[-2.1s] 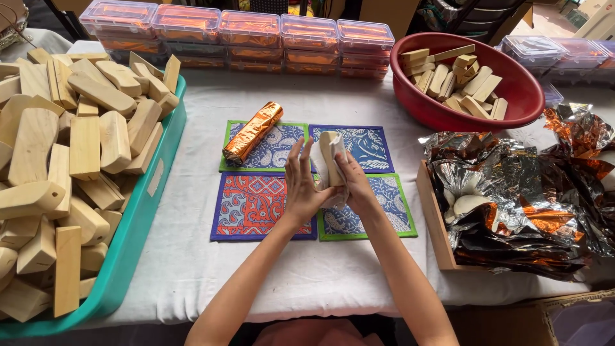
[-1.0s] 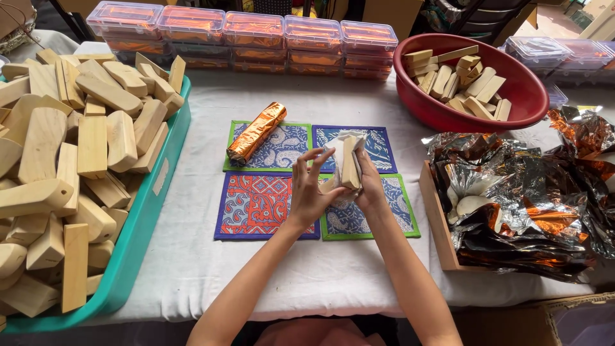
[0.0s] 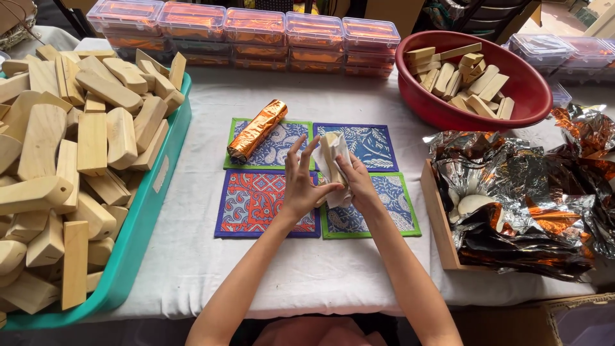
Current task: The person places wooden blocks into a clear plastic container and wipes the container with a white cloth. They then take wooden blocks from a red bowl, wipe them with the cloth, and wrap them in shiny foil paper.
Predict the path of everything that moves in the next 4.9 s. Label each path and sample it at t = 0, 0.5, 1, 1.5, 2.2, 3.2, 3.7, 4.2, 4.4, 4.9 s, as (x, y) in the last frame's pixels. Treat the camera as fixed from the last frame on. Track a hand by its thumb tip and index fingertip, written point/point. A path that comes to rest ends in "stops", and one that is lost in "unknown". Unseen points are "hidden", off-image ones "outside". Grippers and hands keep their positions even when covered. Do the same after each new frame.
white cloth: (335, 173) (342, 164) (358, 152) (330, 169) (375, 153) (338, 168) (366, 156) (368, 148) (336, 169) (355, 159)
pale wooden block: (330, 160) (319, 159) (355, 169) (318, 147) (338, 162) stops
pale wooden block: (324, 193) (324, 193) (324, 193) (323, 181) (321, 166) (335, 154) (348, 166) (358, 170) (334, 150) (336, 165)
left hand: (344, 190)/(317, 138) (319, 161)/(308, 148) (350, 190)/(336, 152) (333, 177)/(308, 139) (328, 173)/(318, 153) (345, 184)/(312, 134) (330, 179)/(330, 154) (352, 196)/(343, 156) (337, 181)/(317, 138) (332, 178)/(322, 159)
right hand: (341, 153)/(332, 147) (356, 147)/(342, 145) (372, 147)/(359, 143) (335, 158)/(330, 150) (382, 142)/(378, 142) (338, 156)/(334, 148) (372, 144)/(365, 149) (374, 145)/(369, 142) (339, 155)/(337, 145) (360, 146)/(353, 142)

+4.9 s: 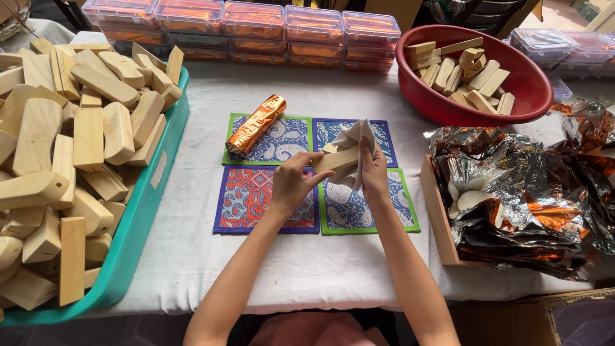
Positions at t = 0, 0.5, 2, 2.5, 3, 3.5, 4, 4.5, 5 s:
white cloth: (356, 154) (372, 142) (348, 165) (345, 173) (391, 138) (398, 155) stops
pale wooden block: (334, 153) (334, 153) (334, 153) (334, 153) (334, 153) (332, 157) (353, 145) (329, 153) (313, 168)
pale wooden block: (337, 160) (366, 167) (341, 156) (332, 168) (317, 153) (306, 155) (302, 153) (301, 162) (302, 163)
left hand: (332, 173)/(322, 154) (356, 194)/(348, 170) (349, 181)/(341, 145) (334, 180)/(330, 142) (324, 161)/(313, 145) (304, 150)/(306, 146) (294, 146)/(305, 145) (298, 149)/(302, 147) (315, 156)/(307, 149)
right hand: (361, 141)/(353, 137) (378, 138)/(372, 137) (353, 149)/(344, 146) (345, 150)/(339, 151) (384, 146)/(401, 137) (343, 162)/(352, 145) (368, 148)/(357, 140) (337, 158)/(335, 144) (378, 152)/(383, 144)

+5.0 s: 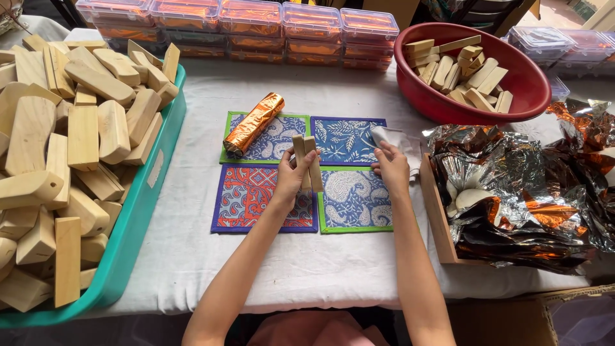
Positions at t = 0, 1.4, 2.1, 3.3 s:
pale wooden block: (313, 164) (337, 165) (338, 171) (332, 172)
pale wooden block: (301, 161) (311, 164) (322, 168) (330, 162)
left hand: (314, 153)/(306, 147) (322, 177)/(313, 151) (322, 179)/(316, 155) (309, 177)/(316, 149)
right hand: (377, 149)/(381, 141) (340, 163)/(339, 148) (333, 177)/(331, 158) (343, 177)/(341, 154)

